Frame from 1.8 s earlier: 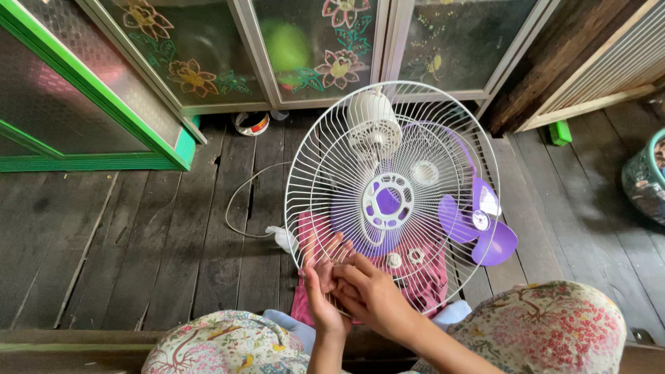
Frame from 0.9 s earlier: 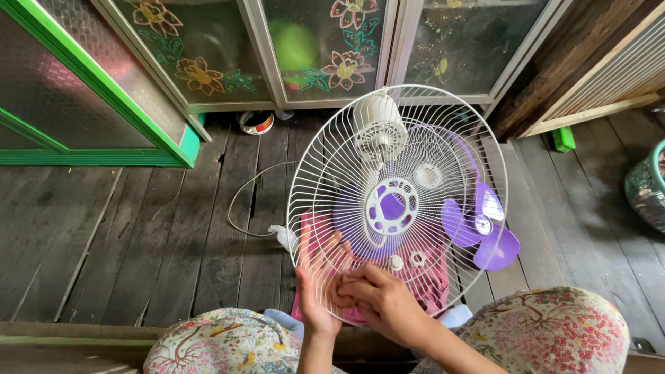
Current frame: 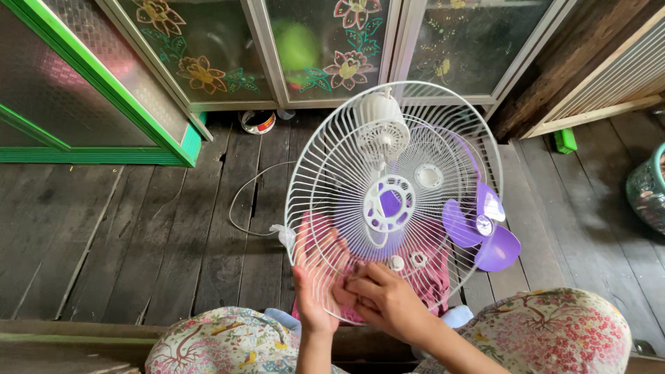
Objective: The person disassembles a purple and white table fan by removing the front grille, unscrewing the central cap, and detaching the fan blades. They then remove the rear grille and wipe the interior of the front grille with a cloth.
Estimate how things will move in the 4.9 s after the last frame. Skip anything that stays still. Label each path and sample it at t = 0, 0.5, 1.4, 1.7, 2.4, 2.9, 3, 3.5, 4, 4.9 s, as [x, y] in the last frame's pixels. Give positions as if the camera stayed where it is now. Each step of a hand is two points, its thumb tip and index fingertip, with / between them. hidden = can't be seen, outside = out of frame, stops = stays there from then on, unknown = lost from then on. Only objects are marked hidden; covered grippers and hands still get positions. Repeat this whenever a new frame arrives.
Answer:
white wire fan grille: [391, 204] [395, 202] [372, 199] [371, 199] [375, 196] [355, 193] [359, 193] [366, 192] [362, 196] [394, 189]
small brownish-pink wiping cloth: [347, 293] [358, 219] [374, 244] [349, 280] [320, 289] [368, 288] [358, 289] [332, 293] [387, 241] [373, 231]
left hand: [292, 270]/[303, 228] [295, 277]/[307, 230] [282, 275]/[289, 233] [281, 276]/[288, 233] [277, 279]/[299, 234] [265, 276]/[271, 232] [268, 275]/[276, 232] [274, 273]/[282, 234] [261, 268]/[272, 227] [310, 281]/[313, 242]
right hand: [357, 306]/[347, 285] [362, 224]/[362, 204] [378, 249]/[376, 241] [350, 287]/[349, 271] [322, 300]/[314, 279] [369, 293]/[359, 283] [357, 299]/[346, 285] [342, 301]/[323, 284] [394, 243]/[390, 226] [371, 221]/[377, 209]

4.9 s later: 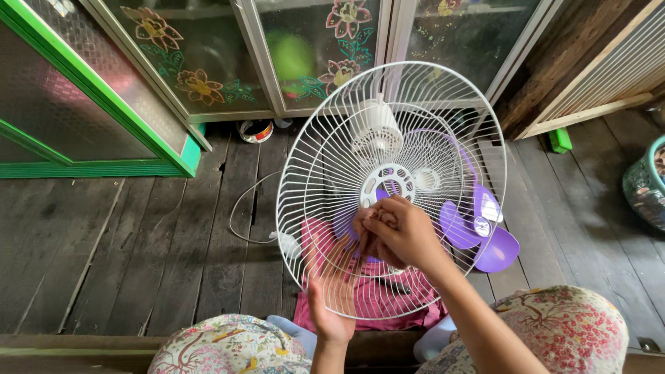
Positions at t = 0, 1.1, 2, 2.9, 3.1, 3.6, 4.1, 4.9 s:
white wire fan grille: [389, 191] [388, 205] [374, 202] [369, 198] [369, 198] [354, 195] [375, 196] [379, 199]
small brownish-pink wiping cloth: [369, 233] [325, 289] [345, 276] [384, 244] [376, 242] [384, 246] [327, 271] [339, 272]
left hand: [309, 283]/[311, 246] [294, 281]/[311, 245] [288, 285]/[301, 239] [282, 291]/[293, 240] [284, 289]/[295, 239] [274, 292]/[284, 241] [282, 285]/[298, 240] [290, 285]/[304, 239]
right hand: [366, 223]/[372, 211] [323, 295]/[316, 279] [349, 285]/[344, 268] [389, 239]/[387, 222] [373, 240]/[372, 226] [384, 236]/[383, 223] [325, 285]/[324, 266] [337, 284]/[330, 264]

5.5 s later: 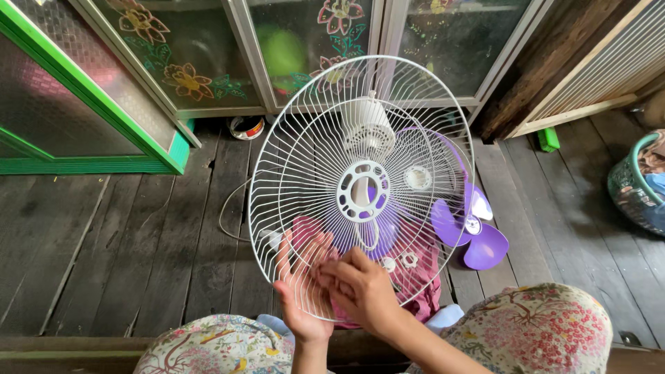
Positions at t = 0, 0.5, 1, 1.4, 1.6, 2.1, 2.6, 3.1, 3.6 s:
white wire fan grille: [363, 190] [362, 191] [374, 192] [340, 188] [358, 194] [386, 216] [385, 191] [380, 196] [386, 199]
small brownish-pink wiping cloth: [330, 275] [346, 289] [317, 292] [387, 253] [379, 251] [372, 261] [358, 239] [345, 258] [321, 286]
left hand: [271, 283]/[288, 234] [274, 288]/[286, 233] [275, 287]/[290, 236] [252, 282]/[266, 233] [259, 280]/[277, 231] [282, 267]/[298, 223] [322, 284]/[318, 248] [300, 279]/[309, 240] [292, 277]/[325, 257]
right hand: [328, 289]/[321, 267] [344, 300]/[339, 284] [324, 305]/[310, 286] [391, 253]/[382, 244] [384, 254]/[374, 222] [366, 239]/[376, 234] [361, 220]/[384, 197] [354, 262]/[343, 245] [330, 306]/[321, 290]

